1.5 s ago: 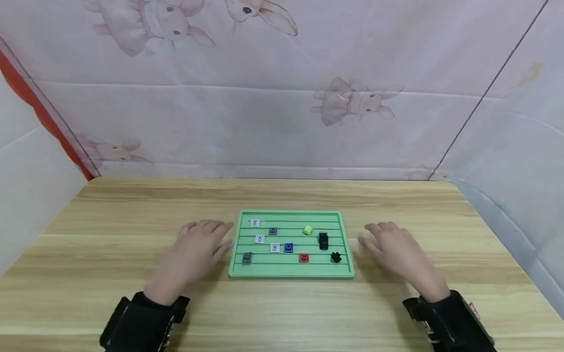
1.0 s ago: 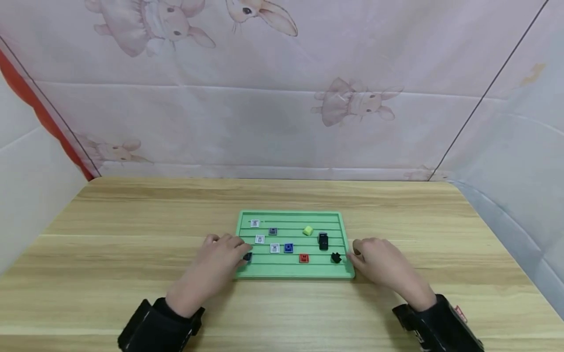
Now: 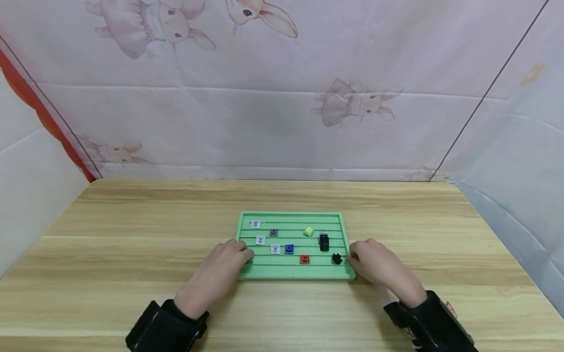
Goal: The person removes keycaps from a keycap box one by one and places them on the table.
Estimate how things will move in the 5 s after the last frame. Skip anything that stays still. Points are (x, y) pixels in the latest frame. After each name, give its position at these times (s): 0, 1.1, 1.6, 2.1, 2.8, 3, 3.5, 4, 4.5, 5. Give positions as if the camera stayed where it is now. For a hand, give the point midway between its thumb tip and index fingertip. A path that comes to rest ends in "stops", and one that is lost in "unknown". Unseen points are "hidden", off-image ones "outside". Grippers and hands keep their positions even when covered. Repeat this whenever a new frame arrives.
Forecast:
gray keycap: hidden hidden (236, 272) (235, 284) (238, 289) (238, 289) (237, 287) stops

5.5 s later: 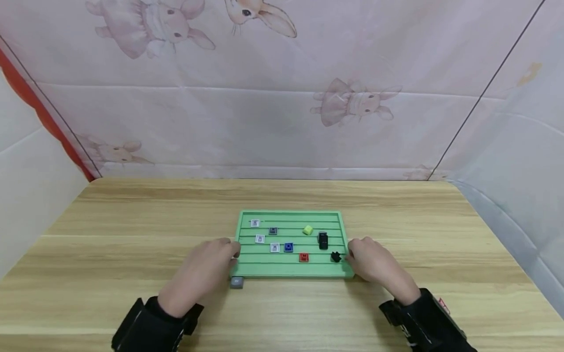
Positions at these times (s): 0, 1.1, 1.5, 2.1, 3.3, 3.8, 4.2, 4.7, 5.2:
white keycap: (260, 239) (260, 239) (262, 238) (259, 238) (243, 262) (235, 270) hidden hidden hidden
left hand: (233, 260) (258, 237) (257, 236) (254, 235) (239, 262) (236, 272) (232, 273) (232, 275) (239, 276)

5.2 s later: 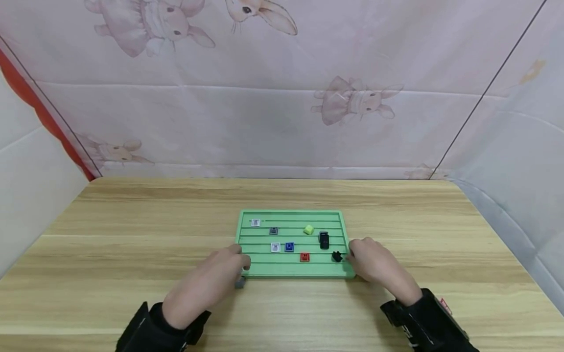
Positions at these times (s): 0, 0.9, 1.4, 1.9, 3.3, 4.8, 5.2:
white keycap: hidden (258, 287) (259, 289) (257, 286) (249, 284) stops
left hand: (240, 276) (257, 284) (257, 285) (257, 285) (248, 280) (228, 251) (235, 233)

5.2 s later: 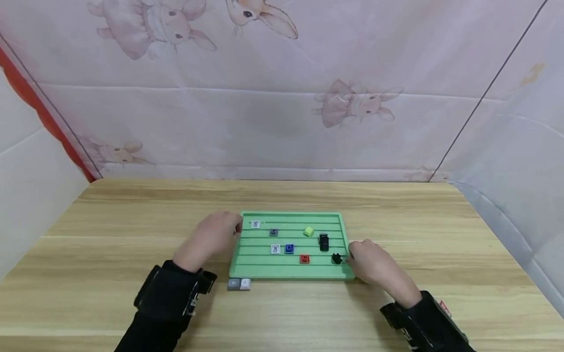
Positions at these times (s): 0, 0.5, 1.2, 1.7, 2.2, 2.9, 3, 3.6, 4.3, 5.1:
left hand: (235, 234) (242, 223) (255, 222) (252, 226) (251, 223) (251, 224) (251, 223) (249, 235) (243, 258) (243, 269)

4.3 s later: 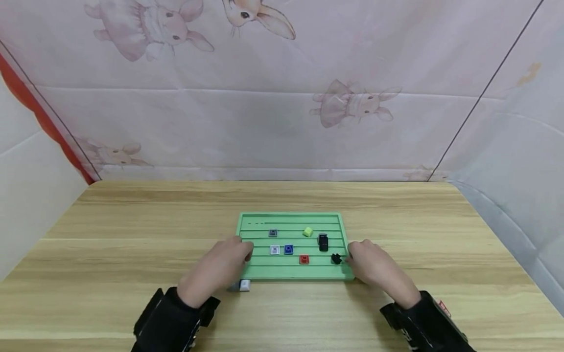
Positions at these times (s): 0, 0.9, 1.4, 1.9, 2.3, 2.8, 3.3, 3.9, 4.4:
left hand: (243, 259) (242, 270) (246, 274) (249, 281) (252, 276) (262, 284) (264, 287) (264, 285) (260, 281)

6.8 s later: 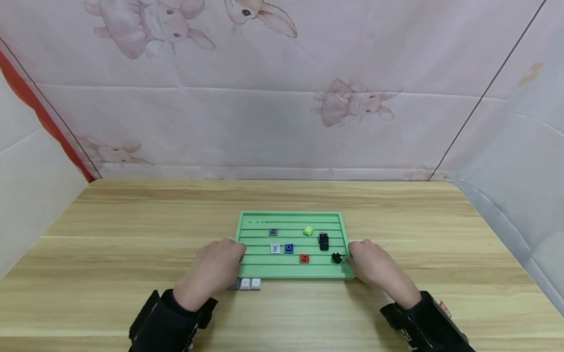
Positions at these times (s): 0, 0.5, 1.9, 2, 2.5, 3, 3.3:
left hand: (236, 263) (238, 265) (272, 244) stops

